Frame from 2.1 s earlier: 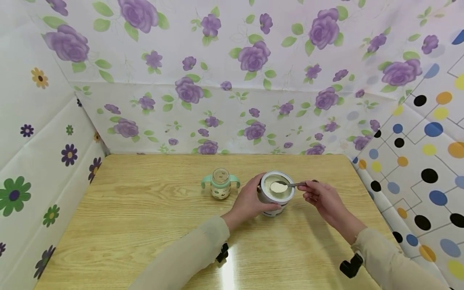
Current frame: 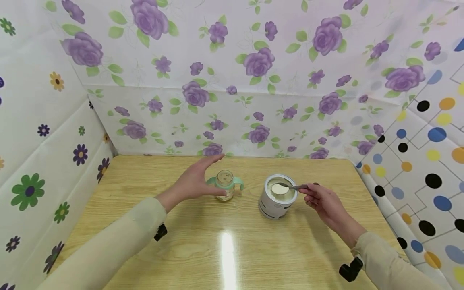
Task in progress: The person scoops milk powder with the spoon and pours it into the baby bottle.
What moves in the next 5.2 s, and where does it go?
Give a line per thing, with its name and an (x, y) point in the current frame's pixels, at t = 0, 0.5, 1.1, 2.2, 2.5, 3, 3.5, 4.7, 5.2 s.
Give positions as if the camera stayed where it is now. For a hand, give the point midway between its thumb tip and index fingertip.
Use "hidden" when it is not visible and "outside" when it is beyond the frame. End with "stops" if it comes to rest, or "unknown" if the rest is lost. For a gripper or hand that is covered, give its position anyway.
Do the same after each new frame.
brown spoon: (293, 188) (293, 188) (293, 188) (293, 188) (297, 181) (278, 157) (249, 157) (236, 170) (236, 175)
left hand: (223, 173) (219, 178) (224, 182) stops
right hand: (301, 184) (300, 184) (300, 184) (300, 184) (303, 177) (286, 153) (255, 152) (238, 166) (235, 176)

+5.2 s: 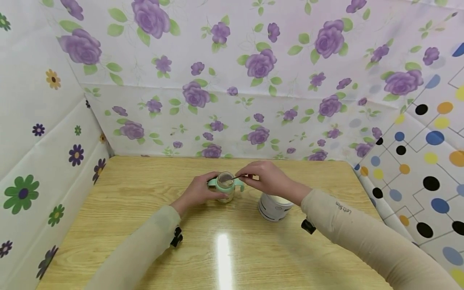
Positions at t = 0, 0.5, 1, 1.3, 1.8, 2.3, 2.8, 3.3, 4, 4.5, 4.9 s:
brown spoon: (237, 177) (236, 176) (243, 164) (262, 158) (294, 173) (294, 187) (294, 186) (294, 187) (294, 185) (291, 189) (290, 198)
left hand: (225, 185) (225, 185) (224, 184) (224, 185) (225, 185) (225, 186) (225, 176) (255, 178) (271, 191) (274, 193) (274, 194)
right hand: (236, 178) (236, 176) (249, 160) (270, 156) (300, 171) (299, 183) (299, 183) (299, 184) (299, 183) (293, 188) (291, 197)

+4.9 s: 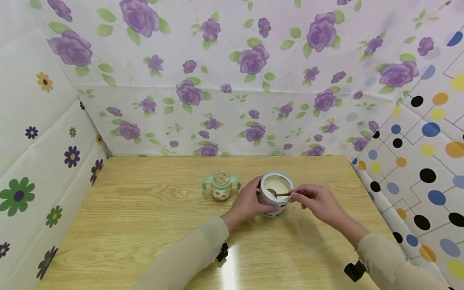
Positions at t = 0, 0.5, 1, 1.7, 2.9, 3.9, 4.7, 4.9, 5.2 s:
brown spoon: (285, 194) (288, 194) (291, 188) (290, 187) (290, 187) (292, 184) stops
left hand: (270, 190) (270, 190) (270, 191) (270, 190) (270, 190) (265, 188) (237, 172) (226, 171) (219, 173)
right hand: (287, 193) (292, 190) (300, 186) (298, 185) (298, 182) (300, 180) stops

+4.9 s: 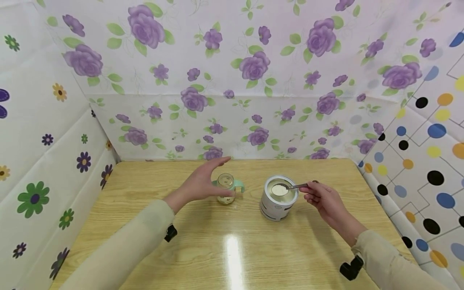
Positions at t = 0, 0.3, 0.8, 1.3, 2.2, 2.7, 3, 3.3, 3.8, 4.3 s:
brown spoon: (294, 187) (294, 184) (294, 184) (294, 179) (260, 158) (244, 161) (240, 165) (238, 168) (234, 176) (235, 181)
left hand: (230, 174) (223, 176) (221, 179) (225, 183) stops
right hand: (301, 183) (302, 181) (301, 180) (301, 175) (268, 154) (251, 155) (247, 158) (244, 162) (235, 175) (235, 181)

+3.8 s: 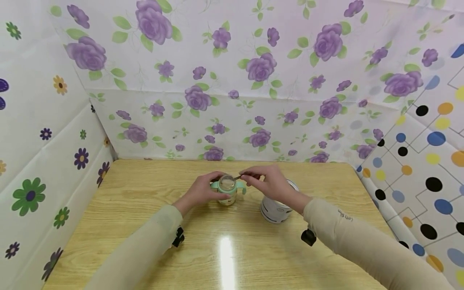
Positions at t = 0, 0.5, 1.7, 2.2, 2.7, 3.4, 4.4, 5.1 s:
brown spoon: (238, 177) (238, 182) (274, 164) (297, 176) (296, 184) (300, 189) (289, 187) (290, 196)
left hand: (228, 185) (228, 185) (227, 186) (228, 182) (248, 175) (274, 188) (279, 194) (278, 194)
right hand: (238, 176) (239, 182) (281, 161) (303, 172) (300, 182) (301, 188) (285, 188) (294, 193)

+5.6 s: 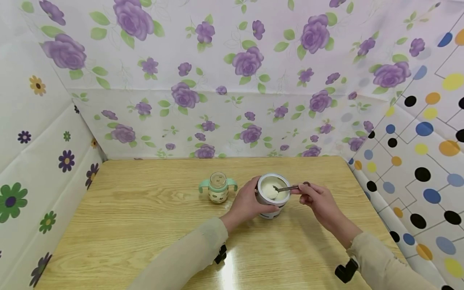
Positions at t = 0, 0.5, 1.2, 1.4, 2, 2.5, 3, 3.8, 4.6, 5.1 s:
brown spoon: (287, 188) (288, 186) (287, 186) (287, 188) (288, 189) (290, 188) (290, 187) (288, 184) (288, 181) (292, 170)
left hand: (269, 191) (269, 191) (269, 191) (269, 191) (269, 191) (267, 189) (258, 180) (212, 180) (218, 182) (218, 182)
right hand: (291, 185) (296, 185) (294, 185) (294, 186) (297, 185) (297, 184) (297, 183) (295, 181) (296, 178) (299, 167)

